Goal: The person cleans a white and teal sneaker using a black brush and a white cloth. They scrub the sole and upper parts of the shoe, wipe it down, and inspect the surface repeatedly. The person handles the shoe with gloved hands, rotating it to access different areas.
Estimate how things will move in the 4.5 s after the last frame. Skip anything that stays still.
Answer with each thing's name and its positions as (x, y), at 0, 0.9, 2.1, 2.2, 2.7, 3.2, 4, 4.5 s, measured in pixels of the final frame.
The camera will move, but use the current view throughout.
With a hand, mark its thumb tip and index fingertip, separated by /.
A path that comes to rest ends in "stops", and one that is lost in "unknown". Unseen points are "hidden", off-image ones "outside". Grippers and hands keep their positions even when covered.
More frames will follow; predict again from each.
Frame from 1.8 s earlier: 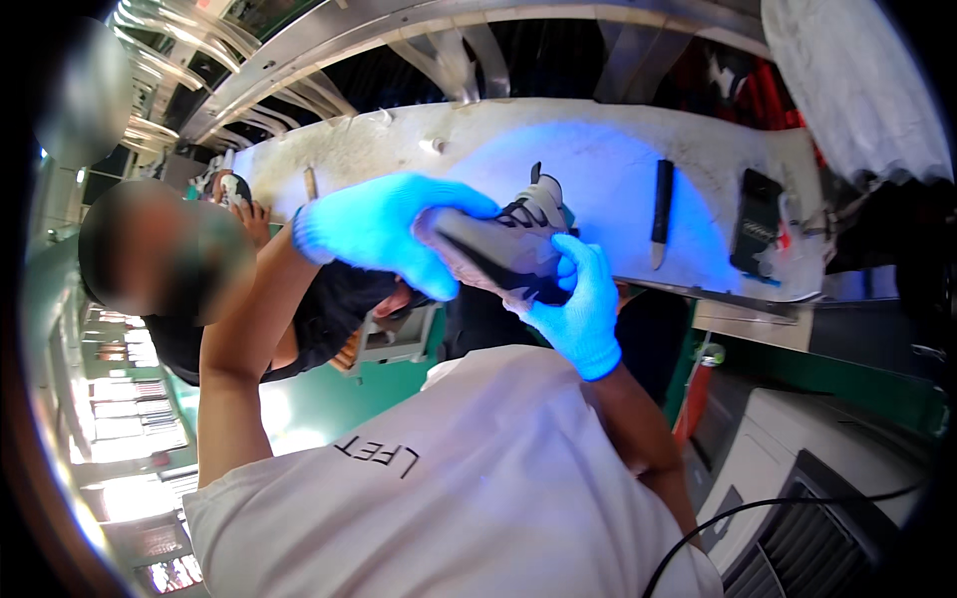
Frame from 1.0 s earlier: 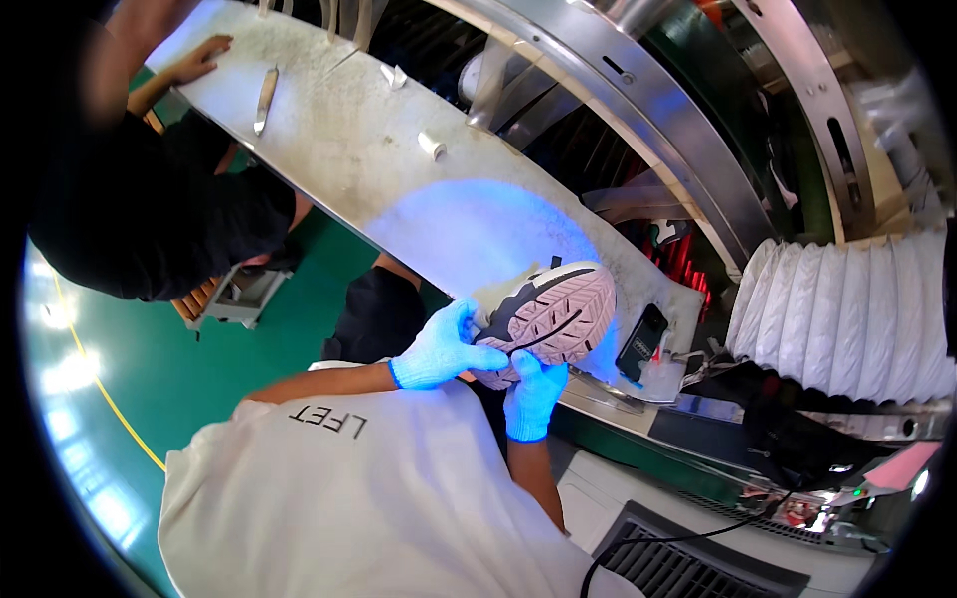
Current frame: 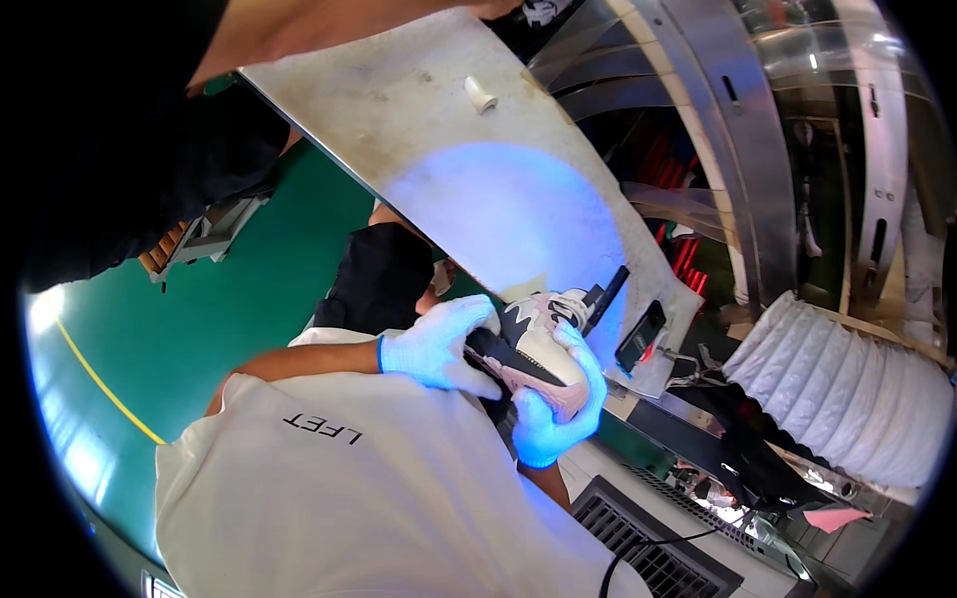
white and teal sneaker with black and pink sole: (531, 347) (557, 344) (565, 365) (567, 359) (559, 354) (564, 335) (543, 274) (557, 304)
left hand: (495, 385)/(483, 339) (545, 440)/(554, 431) (533, 440)/(548, 415) (539, 441)/(552, 413) (510, 386)/(529, 325) (547, 404)/(545, 381) (542, 357)/(570, 331) (532, 323)/(595, 273)
right hand: (515, 388)/(575, 345) (513, 435)/(565, 399) (556, 460)/(569, 420) (537, 436)/(570, 411) (559, 412)/(608, 373) (548, 411)/(602, 373) (545, 364)/(559, 331) (539, 337)/(566, 309)

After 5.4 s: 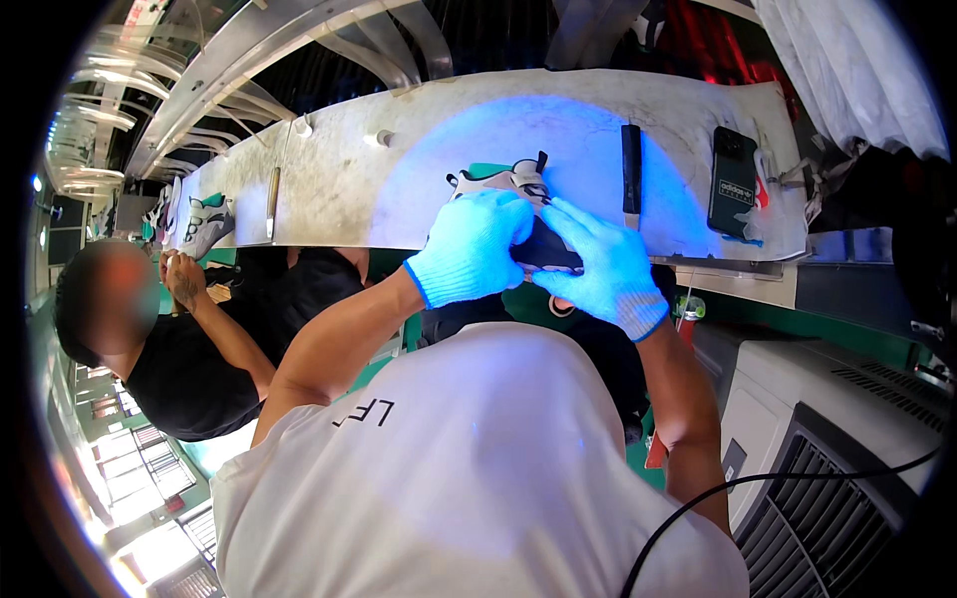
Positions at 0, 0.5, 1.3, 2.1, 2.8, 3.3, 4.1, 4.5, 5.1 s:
white and teal sneaker with black and pink sole: (523, 217) (516, 208) (520, 209) (577, 196) (567, 237) (595, 232) (645, 245) (634, 259) (578, 284)
left hand: (518, 270)/(509, 240) (527, 271)/(526, 224) (467, 210)/(482, 151) (537, 250)/(525, 154) (519, 287)/(513, 192) (556, 270)/(567, 177) (583, 264)/(586, 239) (602, 312)/(617, 227) (575, 362)/(574, 338)
right hand: (537, 271)/(544, 204) (533, 252)/(547, 205) (597, 154)/(587, 166) (646, 230)/(616, 129) (594, 294)/(595, 166) (579, 317)/(612, 171) (690, 235)/(671, 158) (681, 272)/(696, 179) (645, 327)/(661, 253)

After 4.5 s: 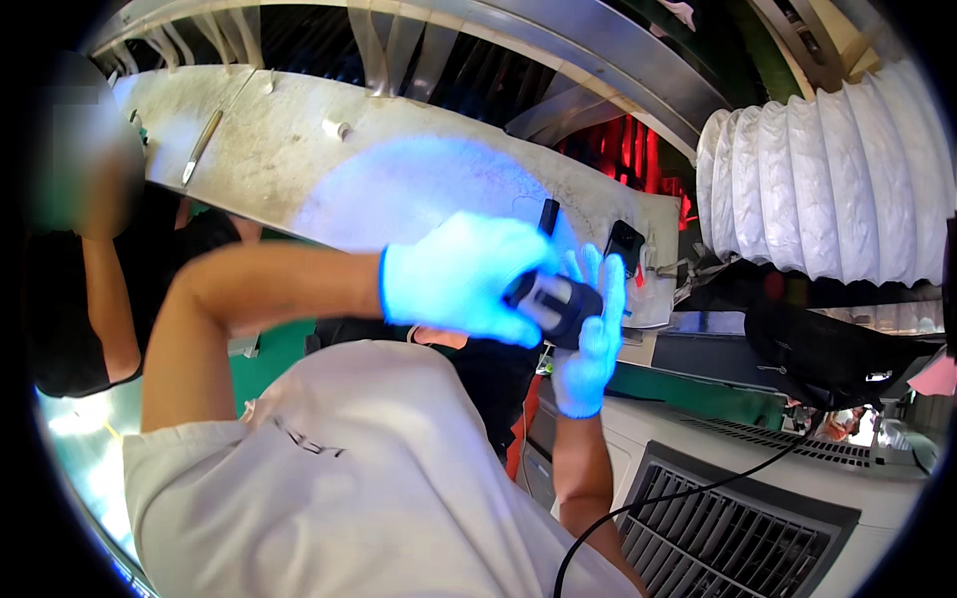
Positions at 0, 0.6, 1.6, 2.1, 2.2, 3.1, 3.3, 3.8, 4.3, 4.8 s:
white and teal sneaker with black and pink sole: (553, 303) (500, 315) (411, 246) (407, 243) (409, 241) (403, 236) (408, 237) (388, 238) (366, 246) (360, 237)
black-handled knife tool: (549, 218) (549, 218) (510, 230) (482, 243) (480, 242) (476, 215) (483, 228) (462, 228) (445, 233) (425, 210)
left hand: (525, 338)/(551, 277) (491, 377)/(502, 356) (369, 306)/(403, 203) (380, 313)/(407, 205) (381, 309)/(408, 202) (394, 303)/(416, 201) (393, 302)/(406, 200) (379, 308)/(380, 203) (361, 287)/(354, 203) (363, 276)/(356, 200)
right hand: (590, 318)/(604, 257) (558, 354)/(564, 305) (504, 209)/(500, 210) (553, 191)/(499, 202) (554, 200)/(508, 205) (546, 178)/(508, 192) (548, 187)/(510, 197) (525, 176)/(483, 191) (501, 187)/(456, 204) (415, 155)/(418, 171)

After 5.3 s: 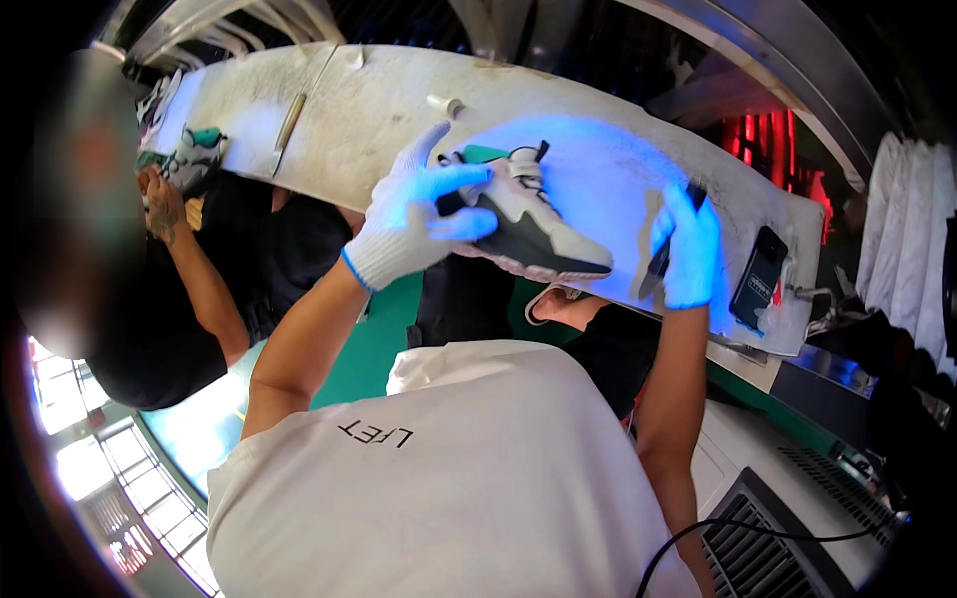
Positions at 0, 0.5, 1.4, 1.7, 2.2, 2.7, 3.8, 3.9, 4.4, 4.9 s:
white and teal sneaker with black and pink sole: (523, 221) (608, 247) (586, 246) (590, 243) (598, 246) (594, 247) (586, 250) (583, 252) (582, 250) (622, 258)
black-handled knife tool: (671, 242) (663, 252) (681, 248) (690, 238) (678, 248) (671, 264) (648, 276) (647, 282) (643, 307) (636, 321)
left hand: (472, 222)/(474, 166) (578, 301)/(604, 197) (573, 289)/(633, 187) (580, 294)/(634, 189) (594, 285)/(630, 176) (607, 293)/(631, 207) (595, 299)/(630, 237) (591, 302)/(631, 241) (583, 288)/(628, 252) (606, 286)/(636, 255)
right hand: (669, 185)/(669, 194) (661, 207)/(648, 194) (664, 207)/(661, 209) (754, 197)/(710, 197) (765, 230)/(715, 227) (753, 233)/(707, 250) (663, 214)/(654, 220) (655, 227)/(645, 223) (662, 242)/(651, 237) (679, 265)/(664, 265)

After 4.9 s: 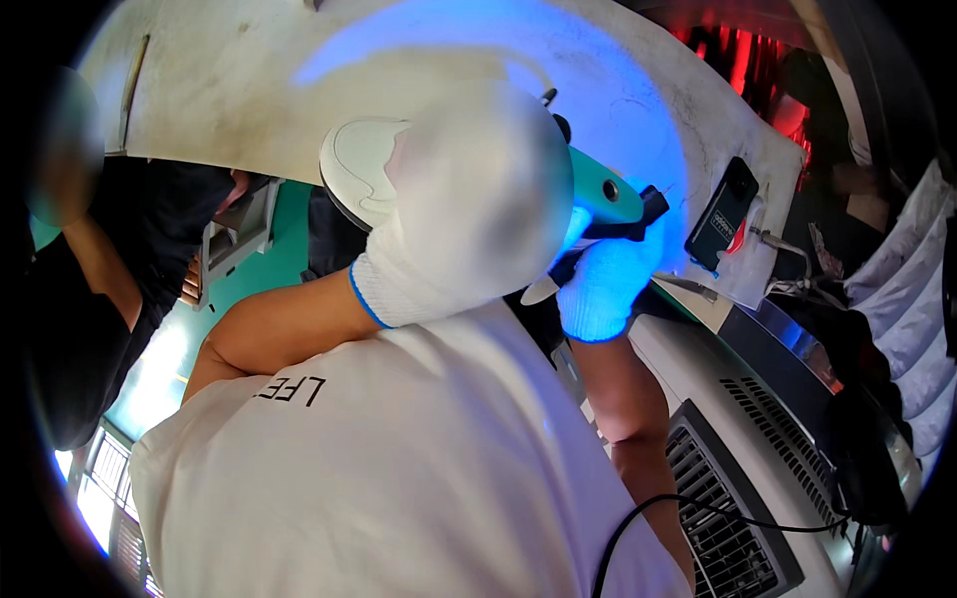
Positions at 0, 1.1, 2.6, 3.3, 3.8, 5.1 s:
white and teal sneaker with black and pink sole: (561, 187) (520, 169) (485, 206) (462, 241) (528, 81) (548, 58)
black-handled knife tool: (576, 262) (650, 245) (598, 247) (580, 229) (636, 154) (643, 188)
left hand: (539, 227)/(588, 200) (477, 225)/(573, 132) (462, 241)/(486, 157) (446, 264)/(456, 248) (547, 93)/outside (489, 103)/outside
right hand: (635, 195)/(616, 193) (726, 177)/(680, 184) (620, 167)/(594, 157) (510, 180)/(495, 189) (636, 93)/(633, 103) (667, 123)/(714, 128)

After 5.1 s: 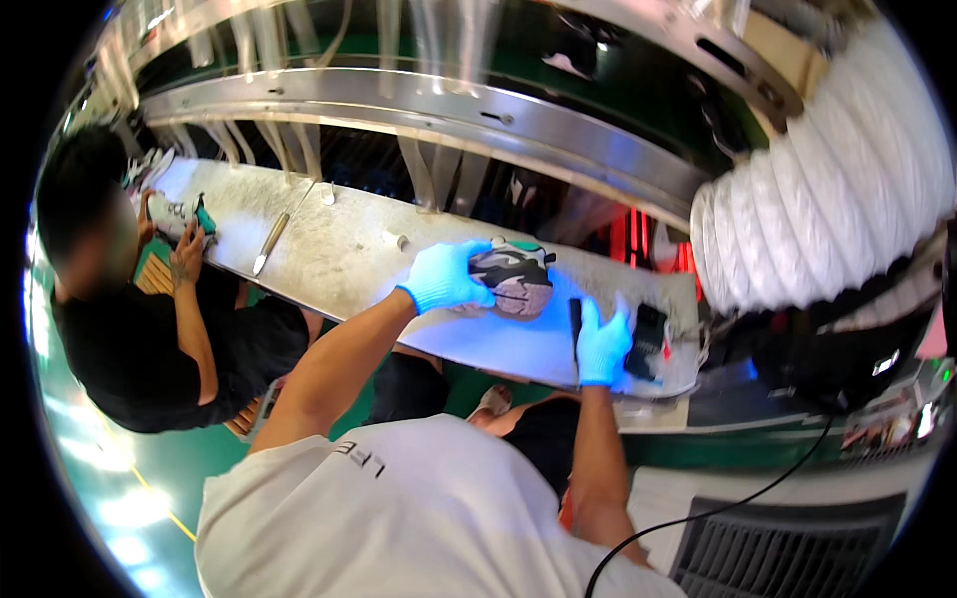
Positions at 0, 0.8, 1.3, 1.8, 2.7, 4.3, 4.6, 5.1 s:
white and teal sneaker with black and pink sole: (511, 278) (422, 322) (500, 331) outside hidden outside hidden hidden
black shoe sole: hidden hidden hidden hidden hidden (666, 89) (669, 113) (507, 337)
left hand: (486, 302)/(484, 248) (392, 335)/(390, 290) (466, 387)/(454, 326) (460, 387)/(450, 351) (458, 332)/(449, 320) (467, 356)/(430, 301) (470, 353)/(434, 297) (455, 383)/(433, 323)
right hand: (587, 302)/(621, 295) (392, 395)/(427, 307) (519, 350)/(510, 329) outside (635, 245)/(662, 243) (658, 106)/(691, 90) (662, 112)/(663, 104) (513, 407)/(518, 387)

